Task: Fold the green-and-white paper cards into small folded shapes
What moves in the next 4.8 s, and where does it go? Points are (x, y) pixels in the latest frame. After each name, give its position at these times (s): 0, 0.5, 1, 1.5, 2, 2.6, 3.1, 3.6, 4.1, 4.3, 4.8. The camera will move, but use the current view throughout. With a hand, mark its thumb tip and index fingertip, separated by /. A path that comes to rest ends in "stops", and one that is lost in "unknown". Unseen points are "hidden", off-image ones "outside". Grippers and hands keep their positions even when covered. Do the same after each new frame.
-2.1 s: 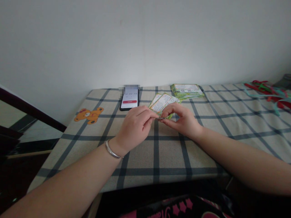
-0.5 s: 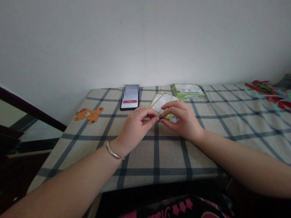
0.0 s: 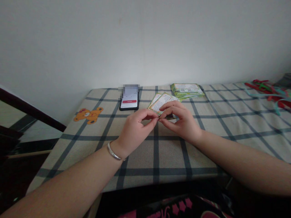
left hand: (155, 119)/(157, 117) (155, 118)/(158, 118) (157, 119)/(161, 117) (155, 118)/(157, 116) (155, 118)/(156, 118) (152, 116)/(153, 115) (153, 115)/(153, 115) (154, 115)/(152, 116) (155, 117)/(151, 127) (155, 116)/(148, 126) (159, 122)/(154, 130)
right hand: (161, 119)/(162, 120) (161, 118)/(161, 118) (161, 117)/(161, 118) (161, 117)/(157, 117) (160, 119)/(158, 119) (161, 116)/(166, 109) (161, 115)/(161, 112) (161, 115)/(162, 116) (161, 114)/(164, 116) stops

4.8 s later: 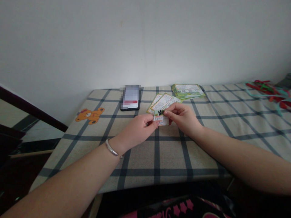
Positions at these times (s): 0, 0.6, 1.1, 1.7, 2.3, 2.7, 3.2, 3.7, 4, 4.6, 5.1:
folded green-and-white paper card: (161, 117) (159, 114) (159, 117) (161, 122) (160, 120) (161, 120) (159, 116) (157, 121) (156, 124) stops
left hand: (160, 123)/(155, 130) (157, 118)/(155, 128) (156, 115)/(154, 121) (157, 119)/(158, 124) (155, 117)/(157, 122) (155, 117)/(155, 121) (151, 116)/(153, 116) (150, 122)/(150, 122) (150, 126)/(149, 127) (152, 128)/(147, 128) (152, 125)/(147, 126)
right hand: (162, 112)/(167, 116) (158, 122)/(162, 123) (158, 122)/(163, 125) (161, 117)/(169, 123) (162, 117)/(168, 121) (162, 117)/(167, 120) (162, 117)/(163, 118) (164, 124)/(162, 125) (163, 128)/(160, 130) (163, 128)/(161, 125) (163, 126)/(162, 125)

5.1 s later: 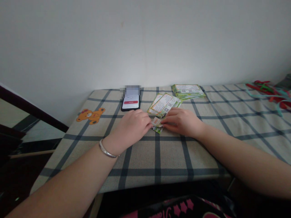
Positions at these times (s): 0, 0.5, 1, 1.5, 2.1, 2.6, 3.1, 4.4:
left hand: (152, 125)/(148, 126) (148, 124)/(146, 128) (148, 126)/(146, 129) (153, 122)/(146, 128) (154, 125)/(150, 129) (155, 124)/(156, 116) (156, 127)/(155, 121) (157, 126)/(155, 120)
right hand: (164, 126)/(162, 125) (164, 122)/(166, 124) (164, 122)/(165, 123) (165, 120)/(168, 123) (163, 123)/(164, 125) (164, 122)/(162, 124) (162, 122)/(162, 123) (161, 121)/(162, 121)

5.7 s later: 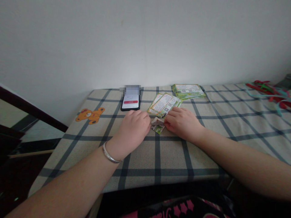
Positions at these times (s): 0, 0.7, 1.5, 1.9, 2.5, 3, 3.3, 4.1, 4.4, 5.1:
left hand: (150, 123)/(148, 125) (156, 125)/(152, 127) (155, 124)/(152, 127) (154, 124)/(153, 121) (155, 126)/(156, 124) (155, 126)/(155, 125) (155, 126)/(158, 125) (153, 127)/(157, 128) (147, 126)/(156, 128) (146, 127)/(153, 131)
right hand: (165, 123)/(168, 123) (166, 123)/(166, 124) (161, 122)/(164, 124) (161, 122)/(162, 122) (160, 125)/(161, 126) (161, 124)/(161, 124) (162, 123)/(161, 123) (165, 126)/(161, 127) (168, 125)/(161, 127) (170, 124)/(165, 127)

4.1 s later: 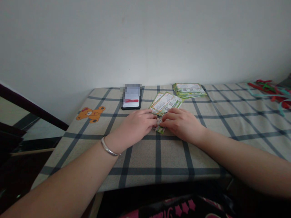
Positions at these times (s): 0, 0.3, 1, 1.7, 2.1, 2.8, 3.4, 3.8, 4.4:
left hand: (154, 126)/(158, 127) (148, 125)/(157, 127) (147, 126)/(154, 130) (146, 125)/(150, 130) (151, 126)/(152, 128) (154, 125)/(155, 120) (154, 124)/(154, 120) (154, 120)/(153, 118) (153, 122)/(155, 123)
right hand: (166, 125)/(162, 126) (169, 124)/(162, 126) (171, 123)/(166, 126) (173, 121)/(166, 125) (168, 123)/(166, 121) (166, 123)/(163, 123) (164, 123)/(161, 122) (166, 122)/(164, 121) (166, 124)/(163, 125)

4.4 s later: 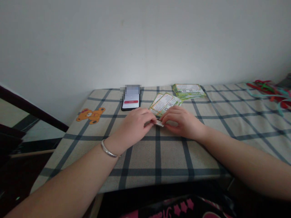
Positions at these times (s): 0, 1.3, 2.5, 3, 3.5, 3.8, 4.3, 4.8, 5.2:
left hand: (153, 123)/(154, 124) (150, 124)/(154, 125) (153, 128)/(150, 128) (154, 126)/(151, 129) (154, 124)/(151, 127) (154, 123)/(151, 126) stops
right hand: (166, 125)/(163, 125) (165, 127)/(167, 127) (167, 126)/(165, 126) (166, 124)/(168, 126) (166, 121)/(168, 123) (165, 121)/(169, 125) (164, 123)/(170, 126) (166, 122)/(164, 120) (164, 124)/(161, 124)

